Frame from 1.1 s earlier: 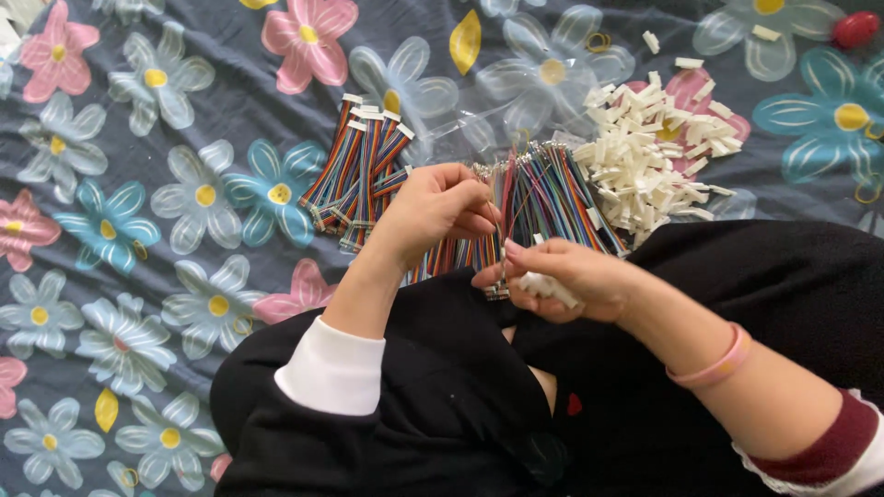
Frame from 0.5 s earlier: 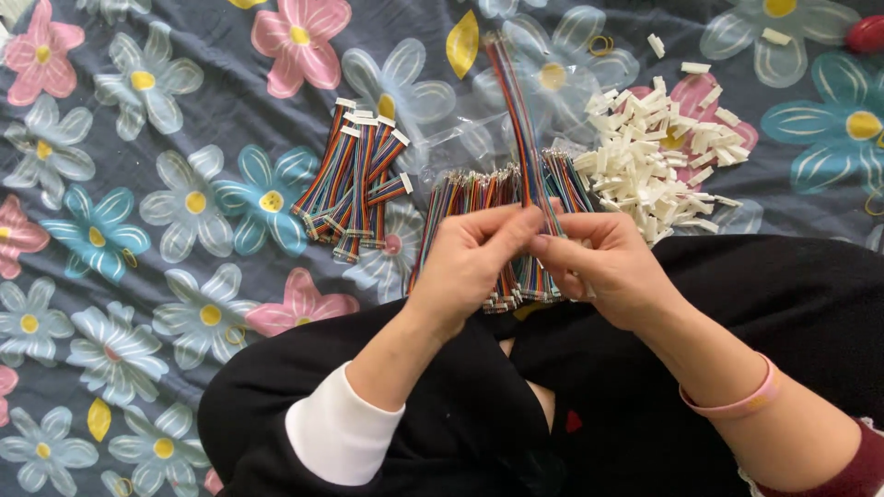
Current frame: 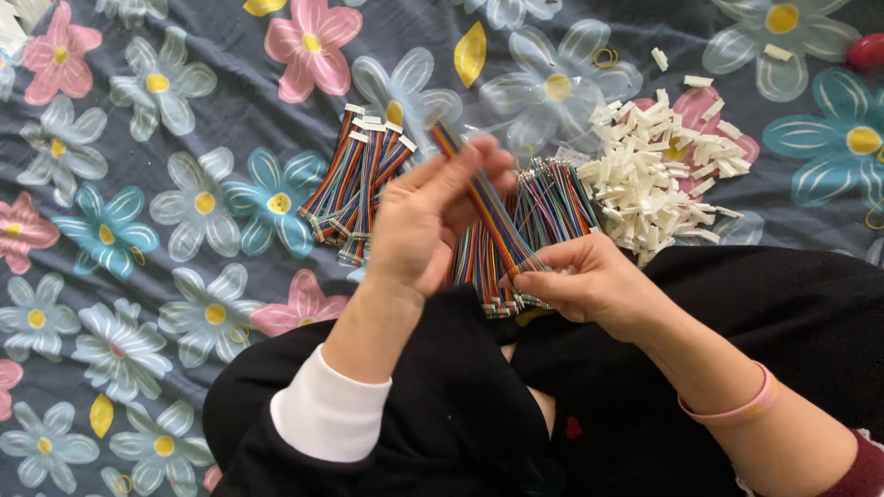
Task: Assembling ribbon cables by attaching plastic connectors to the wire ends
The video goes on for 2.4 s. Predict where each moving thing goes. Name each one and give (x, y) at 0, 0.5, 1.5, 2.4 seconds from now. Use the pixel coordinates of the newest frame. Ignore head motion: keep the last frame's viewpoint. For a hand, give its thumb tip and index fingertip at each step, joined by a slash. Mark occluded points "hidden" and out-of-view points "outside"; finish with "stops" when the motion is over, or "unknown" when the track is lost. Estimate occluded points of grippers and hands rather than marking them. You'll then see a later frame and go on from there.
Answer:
multicolored ribbon cable: (490, 210) (491, 246) (518, 276) (490, 275)
left hand: (489, 162)/(508, 155) (500, 185)/(516, 179) (573, 238)/(577, 247) (549, 241)/(555, 247)
right hand: (521, 288)/(520, 290) (538, 279)/(528, 291) (576, 201)/(567, 201) (582, 227)/(561, 221)

